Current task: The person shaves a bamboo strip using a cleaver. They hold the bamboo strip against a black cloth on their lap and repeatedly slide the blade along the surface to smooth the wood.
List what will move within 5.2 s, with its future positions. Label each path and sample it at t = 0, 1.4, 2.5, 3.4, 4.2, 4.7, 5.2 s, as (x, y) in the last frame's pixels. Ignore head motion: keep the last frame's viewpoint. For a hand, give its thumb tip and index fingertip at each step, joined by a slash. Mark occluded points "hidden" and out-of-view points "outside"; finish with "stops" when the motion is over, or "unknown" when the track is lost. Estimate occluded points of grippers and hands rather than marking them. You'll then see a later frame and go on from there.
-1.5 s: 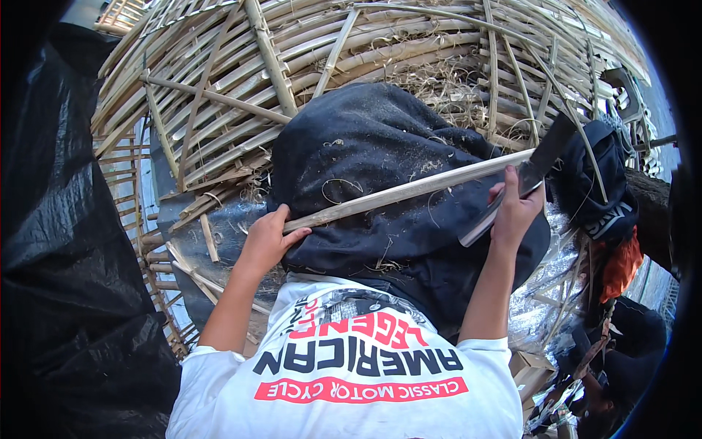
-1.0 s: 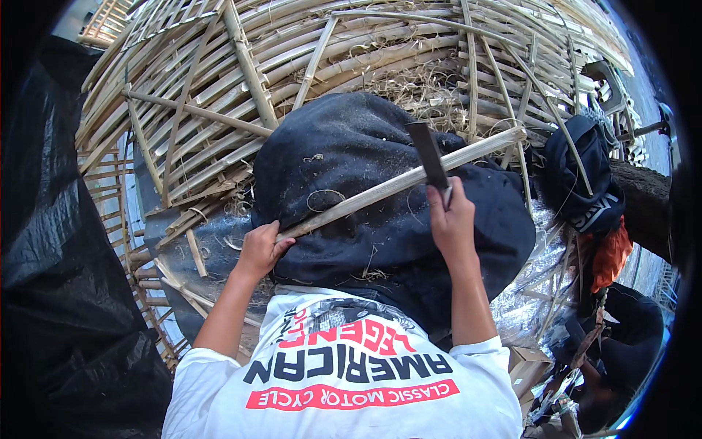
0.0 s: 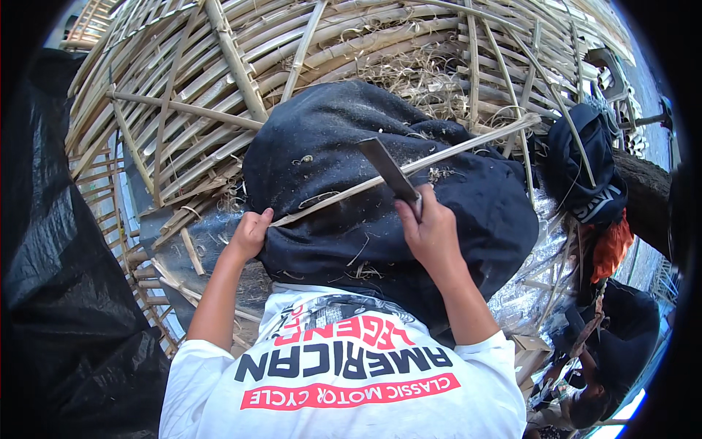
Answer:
long pale bamboo strip: (399, 171) (395, 159) (387, 156) (375, 157) (386, 152) (380, 154) (380, 156)
metal-handled cleaver: (406, 192) (446, 162) (460, 152) (419, 159) (448, 147) (382, 176) (371, 182)
left hand: (271, 208)/(260, 233) (266, 210)/(261, 229) (265, 211)/(261, 234) (262, 226)/(263, 216) (268, 225)/(268, 216) (264, 213)/(264, 236) (267, 212)/(265, 233)
right hand: (398, 204)/(413, 200) (434, 170)/(438, 178) (453, 159)/(457, 165) (413, 169)/(424, 170) (433, 152)/(439, 159) (384, 188)/(393, 185) (365, 197)/(380, 197)

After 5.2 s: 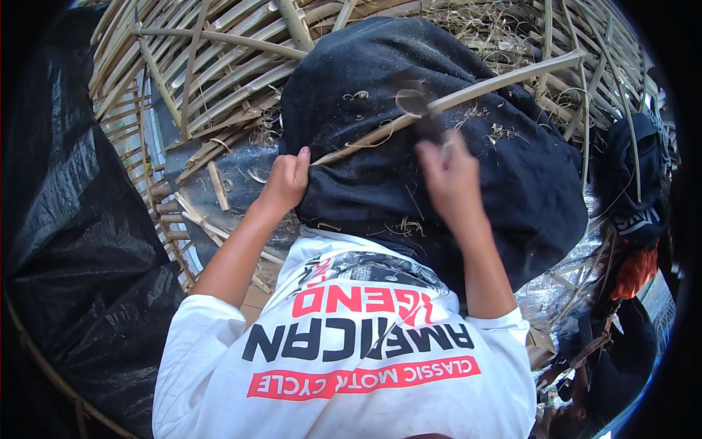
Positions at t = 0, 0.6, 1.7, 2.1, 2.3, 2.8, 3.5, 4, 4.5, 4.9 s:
long pale bamboo strip: (439, 105) (447, 108) (452, 75) (388, 104) (379, 135) (425, 101) stops
metal-handled cleaver: (430, 132) (418, 141) (395, 159) (464, 153) (495, 144) (519, 105) (502, 96) (520, 100) (508, 91) (484, 99)
left hand: (305, 149)/(300, 172) (309, 150)/(305, 176) (294, 139)/(296, 162) (275, 179)/(250, 180) (275, 185)/(247, 187) (321, 179)/(303, 195) (324, 176)/(301, 190) (320, 179)/(295, 190) stops
right hand: (421, 147)/(437, 150) (408, 159)/(423, 160) (388, 175)/(397, 171) (448, 161)/(449, 166) (483, 144)/(480, 150) (511, 102)/(510, 112) (490, 99)/(493, 103) (511, 99)/(508, 109) (497, 101)/(499, 110) (477, 109)/(484, 115)

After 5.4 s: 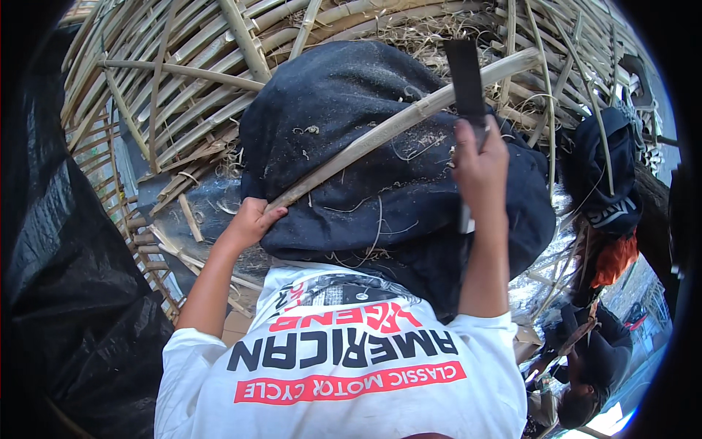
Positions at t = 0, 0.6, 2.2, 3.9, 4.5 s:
long pale bamboo strip: (397, 124) (400, 123) (386, 121) hidden (416, 98)
metal-handled cleaver: (472, 115) (453, 133) (413, 144) hidden (474, 126)
left hand: (287, 210)/(266, 222) (292, 208)/(273, 220) (291, 212)/(274, 223) (217, 160)/(221, 178) (297, 172)/(278, 188)
right hand: (456, 121)/(461, 135) (438, 138)/(445, 145) (400, 153)/(417, 158) (16, 241)/(51, 171) (462, 143)/(465, 129)

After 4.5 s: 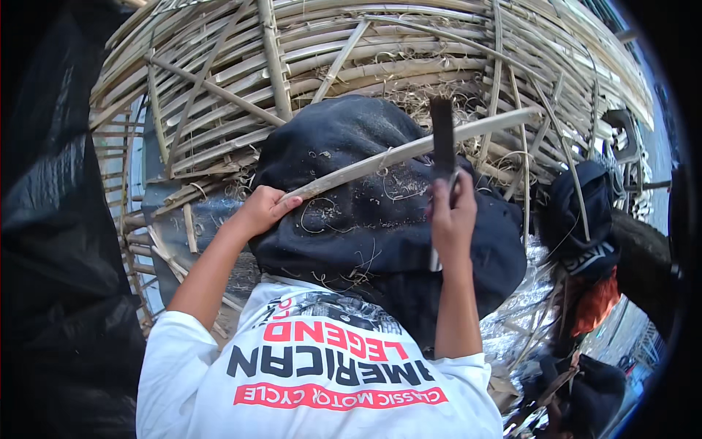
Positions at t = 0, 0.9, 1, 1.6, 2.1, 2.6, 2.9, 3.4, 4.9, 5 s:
long pale bamboo strip: (404, 151) (398, 153) (389, 150) (393, 150) (384, 168) (392, 159) (391, 160) (396, 158) (399, 149) (397, 147)
metal-handled cleaver: (444, 170) (428, 188) (399, 190) (420, 175) (452, 160) (458, 164) (451, 172) (466, 163) (367, 189) (382, 183)
left hand: (299, 200)/(280, 213) (309, 209)/(284, 216) (310, 210)/(284, 217) (308, 209)/(284, 216) (285, 215)/(272, 206) (292, 213)/(278, 197) (289, 213)/(278, 195) (289, 214)/(280, 195) (312, 230)/(278, 196) (311, 231)/(278, 196)
right hand: (434, 183)/(437, 173) (422, 194)/(426, 191) (396, 199)/(404, 194) (414, 180)/(418, 183) (446, 160)/(445, 165) (450, 166)/(450, 172) (442, 171)/(442, 178) (459, 164)/(457, 166) (366, 200)/(376, 194) (375, 194)/(386, 191)

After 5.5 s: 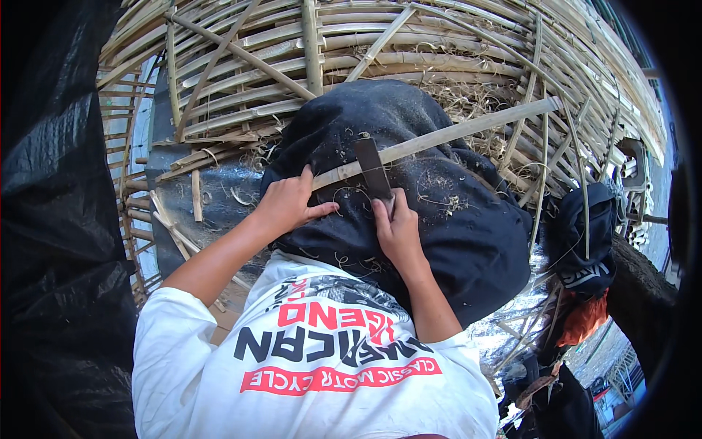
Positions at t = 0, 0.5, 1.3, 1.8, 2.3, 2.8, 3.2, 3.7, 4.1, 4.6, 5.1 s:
long pale bamboo strip: (430, 139) (431, 140) (427, 140) (433, 141) (419, 156) (299, 45) (374, 91) (390, 84) (304, 42) (401, 62) (435, 94)
metal-handled cleaver: (378, 187) (369, 194) (368, 196) (453, 193) (481, 201) (481, 204) (488, 211) (493, 219) (491, 219) (470, 212) (447, 174)
left hand: (338, 209)/(302, 169) (339, 223)/(302, 169) (337, 222)/(302, 166) (323, 190)/(304, 169) (312, 193)/(296, 183) (237, 138)/(227, 141) (253, 153)/(238, 149) (290, 169)/(284, 171) (310, 138)/(316, 151) (344, 148)/(355, 174) (379, 196)/(378, 187)
right hand: (376, 200)/(385, 193) (374, 204)/(382, 202) (370, 208)/(378, 206) (444, 192)/(441, 196) (475, 198)/(473, 201) (475, 199)/(473, 203) (485, 205)/(483, 208) (489, 212)/(487, 215) (487, 213)/(485, 215) (452, 209)/(463, 209) (409, 173)/(431, 168)

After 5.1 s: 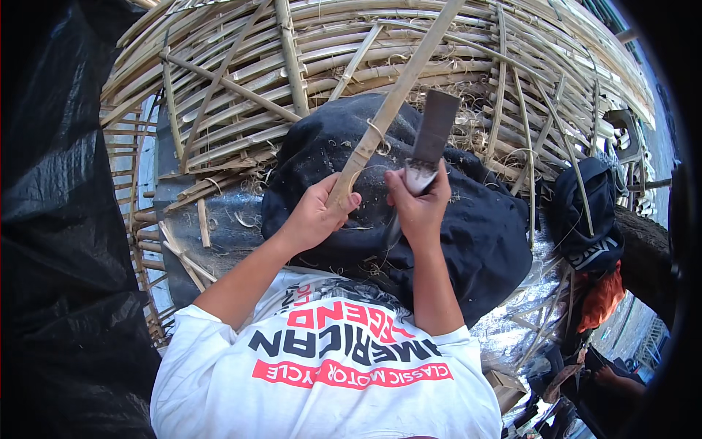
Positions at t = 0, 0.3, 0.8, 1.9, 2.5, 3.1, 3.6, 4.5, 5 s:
long pale bamboo strip: (397, 97) (401, 100) (395, 100) (321, 141) (336, 121) (346, 127) (358, 160) (359, 168) (381, 165)
metal-handled cleaver: (422, 167) (450, 169) (472, 172) (447, 232) (467, 220) (464, 215) (459, 159) (433, 160) (369, 190)
left hand: (360, 195)/(361, 190) (359, 203)/(347, 199) (354, 206)/(341, 202) (396, 221)/(402, 215) (290, 168)/(292, 155) (300, 184)/(291, 191) (310, 197)/(292, 211) (308, 199)/(294, 206) (314, 204)/(302, 208)
right hand: (387, 172)/(407, 164) (418, 166)/(438, 154) (449, 159)/(459, 162) (413, 233)/(432, 223) (442, 221)/(455, 212) (445, 214)/(453, 211) (451, 155)/(451, 162) (425, 164)/(429, 164) (383, 209)/(376, 176)

